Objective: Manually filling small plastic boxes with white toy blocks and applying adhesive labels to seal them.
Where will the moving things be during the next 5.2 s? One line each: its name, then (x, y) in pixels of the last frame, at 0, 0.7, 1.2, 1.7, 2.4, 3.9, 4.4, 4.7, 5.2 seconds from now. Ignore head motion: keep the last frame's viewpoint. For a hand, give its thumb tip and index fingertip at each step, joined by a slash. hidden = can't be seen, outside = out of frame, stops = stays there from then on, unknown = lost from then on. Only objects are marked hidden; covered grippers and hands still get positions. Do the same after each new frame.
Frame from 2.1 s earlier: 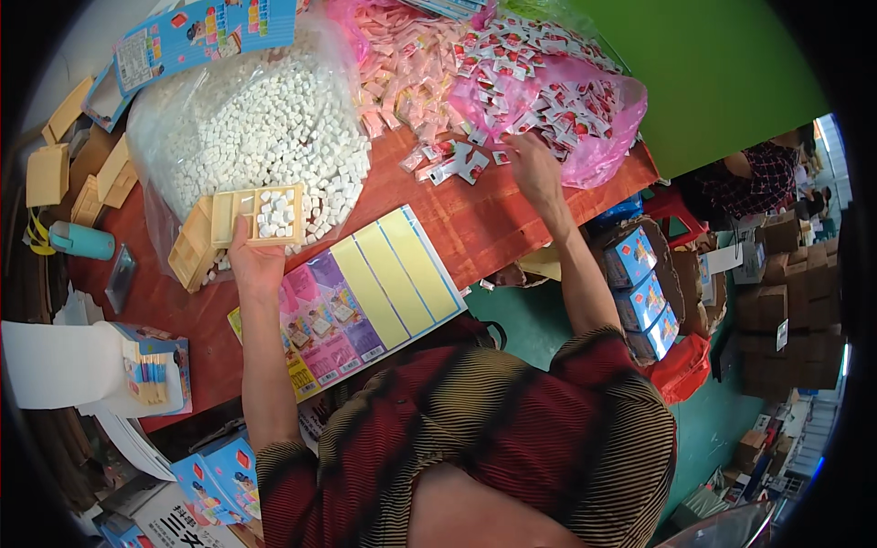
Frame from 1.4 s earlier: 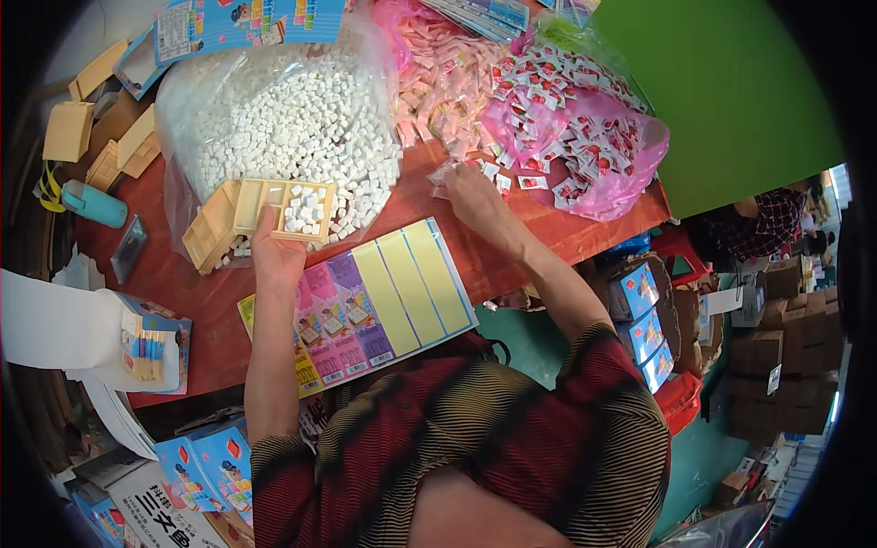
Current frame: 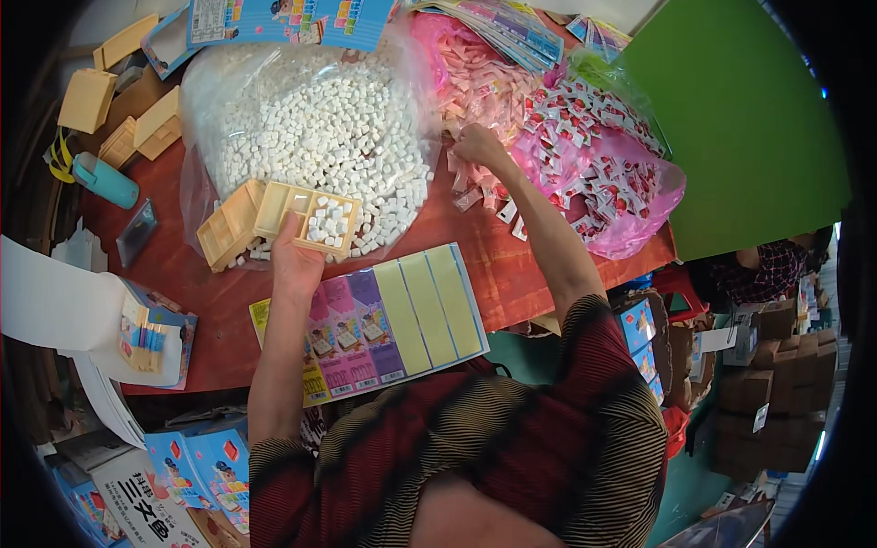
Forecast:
beige compartment box: (307, 219) (359, 229) (364, 234) (363, 233) (337, 236) (324, 249) (321, 249) (320, 249) (327, 230)
clear plastic lid: hidden hidden hidden hidden hidden (343, 139) (352, 135) (355, 93) (374, 139)
small pink and white sachets: (459, 140) (334, 181) (335, 193) (333, 200) (318, 209) (299, 226) (299, 223) (299, 221) (301, 203)
left hand: (293, 212)/(305, 201) (354, 216)/(359, 205) (360, 223)/(366, 205) (358, 219)/(367, 204) (334, 232)/(344, 212) (320, 243)/(327, 225) unknown
right hand: (458, 149)/(464, 147) (344, 187)/(342, 180) (338, 205)/(336, 190) (330, 183)/(323, 172) (337, 114)/(326, 112) (339, 152)/(351, 150) (350, 147)/(355, 146) (358, 107)/(362, 106) (372, 129)/(376, 133)

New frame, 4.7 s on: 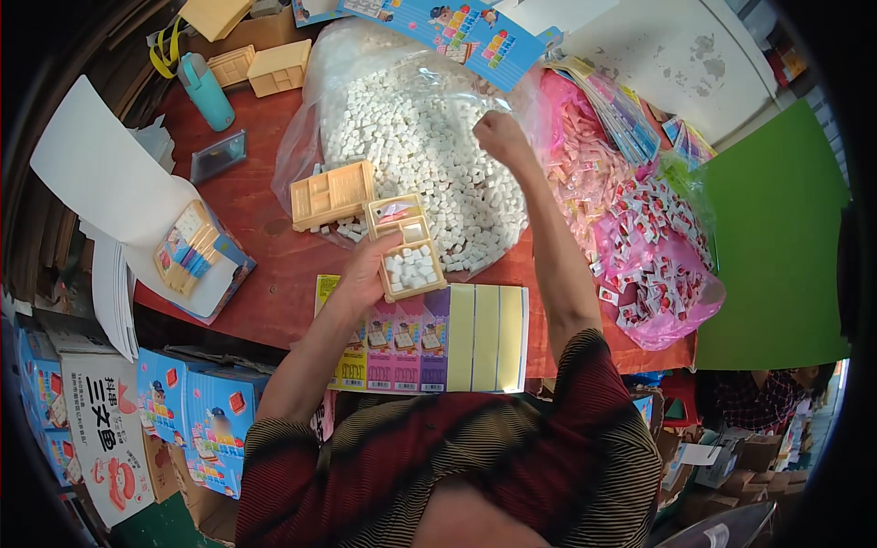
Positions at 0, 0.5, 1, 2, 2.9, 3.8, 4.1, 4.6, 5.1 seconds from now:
beige compartment box: (404, 247) (417, 233) (429, 246) (439, 265) (413, 316) (410, 264) (402, 263) (397, 267) (395, 277)
sheet of colourful labels: (423, 338) (423, 338) (423, 338) (423, 338) (445, 347) (451, 330) (450, 334) (451, 346) (460, 352)
clear plastic lid: (480, 121) (501, 172) (432, 244) (439, 265) (413, 316) (410, 264) (402, 263) (397, 267) (395, 277)
small pink and white sachets: (395, 214) (403, 199) (418, 213) (431, 227) (404, 287) (400, 229) (389, 234) (382, 240) (379, 251)
left hand: (404, 237)/(413, 223) (377, 201)/(420, 200) (416, 226)/(436, 222) (435, 255)/(449, 242) (414, 318)/(416, 296) (411, 268)/(414, 242) (408, 266)/(407, 242) (402, 268)/(398, 247) (399, 277)/(394, 257)
right hand: (479, 134)/(481, 134) (503, 163)/(504, 167) (463, 245)/(465, 247) (477, 233)/(468, 228) (486, 311)/(489, 280) (478, 266)/(477, 262) (475, 280)/(471, 272) (475, 304)/(476, 286) (471, 322)/(477, 297)

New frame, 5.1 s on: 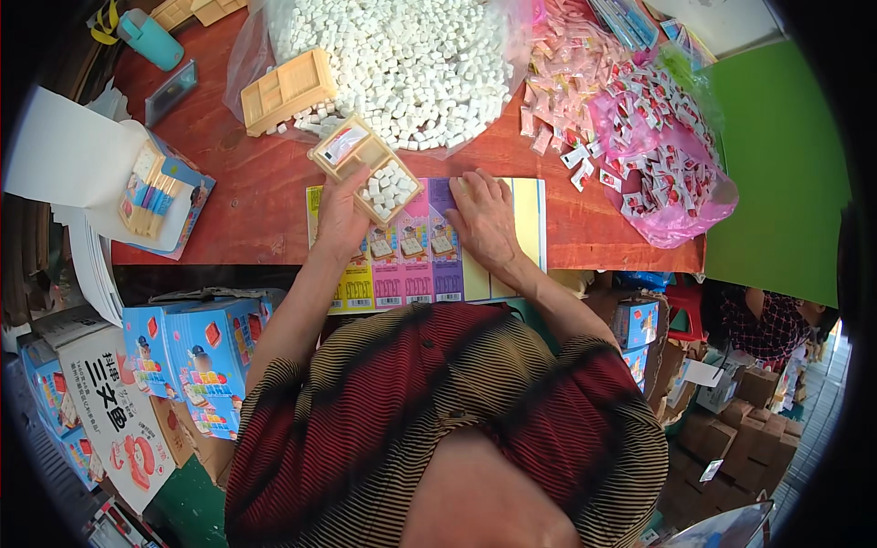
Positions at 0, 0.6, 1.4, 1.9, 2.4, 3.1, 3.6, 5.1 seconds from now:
beige compartment box: (364, 169) (364, 170) (370, 173) (411, 170) (412, 170) (413, 170) (406, 165) (440, 154)
purple label strip: (444, 241) (444, 241) (559, 256) (438, 157) (442, 134) (421, 155) (412, 157) (429, 158)
clear plastic lid: (364, 169) (364, 170) (370, 173) (411, 170) (412, 170) (413, 170) (406, 165) (440, 154)
small pink and white sachets: (343, 144) (345, 144) (349, 144) (392, 137) (391, 137) (391, 137) (385, 131) (454, 126)
left hand: (367, 168)/(362, 148) (367, 169)/(364, 148) (376, 169)/(371, 147) (416, 170)/(410, 145) (418, 168)/(416, 147) (406, 163)/(411, 151) (402, 166)/(407, 150) (417, 178)/(393, 151)
right hand: (456, 210)/(460, 182) (457, 187)/(460, 181) (628, 251)/(628, 247) (486, 123)/(492, 113) (485, 115)/(487, 107) (464, 125)/(472, 117) (434, 137)/(470, 99) (457, 169)/(448, 155)

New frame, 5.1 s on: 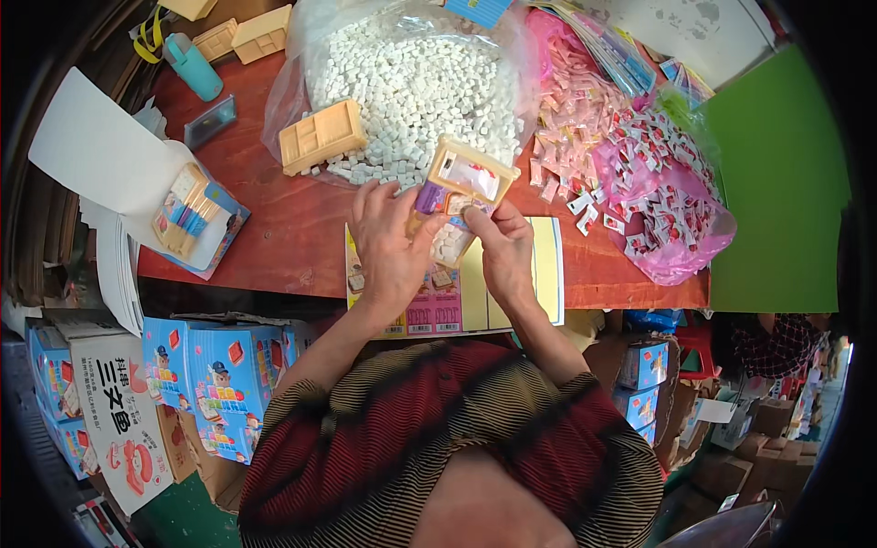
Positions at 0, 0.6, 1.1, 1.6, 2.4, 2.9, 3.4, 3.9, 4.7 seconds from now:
beige compartment box: (459, 200) (454, 259) (456, 252) (392, 215) (235, 187) stops
beige compartment box: (322, 136) (322, 136) (322, 136) (322, 136) (323, 139) (322, 127) (354, 158) (374, 129) (409, 126)
purple label strip: (449, 204) (431, 253) (420, 238) (386, 227) (229, 185) stops
clear plastic lid: (459, 200) hidden hidden (392, 215) (235, 186) stops
small pink and white sachets: (471, 175) hidden hidden (390, 205) hidden hidden hidden hidden hidden
left hand: (438, 221)/(418, 196) (408, 257)/(429, 242) (421, 257)/(426, 239) (385, 237)/(383, 222) (225, 186)/(220, 186) (295, 167)/(302, 169) (350, 151)/(344, 145) (372, 126)/(364, 120) (402, 118)/(405, 112)
right hand: (474, 214)/(466, 201) (452, 271)/(446, 244) (448, 280)/(442, 255) (406, 233)/(398, 199) (349, 149)/(350, 148) (351, 150)/(352, 146) (411, 157)/(404, 122) (430, 121)/(428, 112) (451, 107)/(450, 103)

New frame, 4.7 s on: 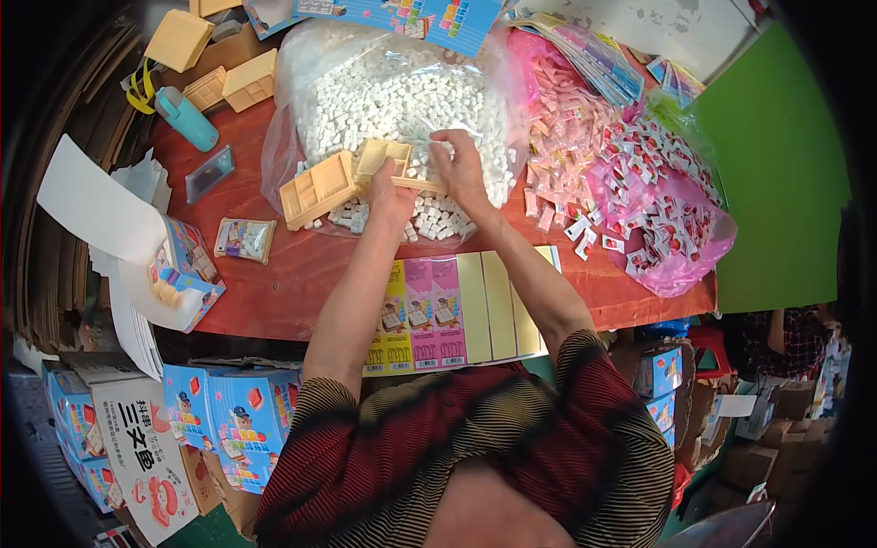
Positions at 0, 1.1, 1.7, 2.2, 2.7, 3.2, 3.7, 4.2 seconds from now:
beige compartment box: (401, 166) (393, 188) (394, 186) (399, 189) (413, 195) (408, 197) (413, 203) (437, 214)
small red and white sachets: hidden hidden hidden hidden hidden (581, 188) (526, 154) (523, 138)
handful of white toy blocks: (428, 163) (409, 197) (408, 193) (411, 199) (420, 209) (416, 210) (419, 223) (442, 235)
left hand: (394, 160)/(397, 152) (381, 176)/(386, 168) (382, 176)/(385, 166) (387, 174)/(392, 165) (398, 178)/(408, 173) (396, 183)/(406, 176) (406, 188)/(415, 179) (435, 197)/(444, 187)
right hand: (440, 145)/(439, 141) (558, 203)/(572, 204) (547, 209)/(551, 210) (566, 216)/(573, 216) (551, 210)/(551, 208) (575, 197)/(582, 190) (533, 163)/(539, 162) (526, 145)/(531, 139)

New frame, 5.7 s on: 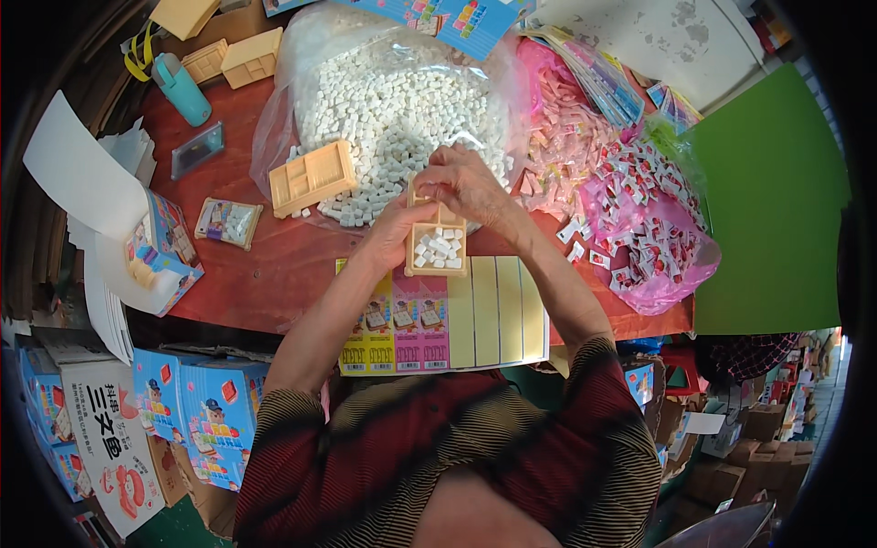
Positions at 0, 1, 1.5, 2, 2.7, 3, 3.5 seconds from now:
beige compartment box: (436, 229) (405, 212) (419, 209) (418, 221) (387, 284) (385, 290) (378, 260)
clear plastic lid: hidden (475, 125) (423, 206) (418, 221) (387, 284) (385, 290) (378, 260)
small red and white sachets: (425, 190) (392, 181) (407, 177) (407, 187) (375, 255) (369, 260) (356, 234)
handful of white toy blocks: (437, 248) (414, 232) (426, 229) (427, 242) (399, 307) (399, 311) (394, 278)
left hand: (438, 208)/(442, 193) (393, 189)/(405, 184) (376, 174)/(419, 173) (411, 204)/(418, 190) (381, 275)/(385, 258) (377, 280)/(378, 263) (369, 256)/(372, 240)
right hand: (431, 194)/(425, 181) (474, 130)/(477, 129) (442, 178)/(442, 186) (443, 206)/(441, 211) (446, 279)/(448, 261) (444, 288)/(444, 272) (447, 292)/(445, 282)

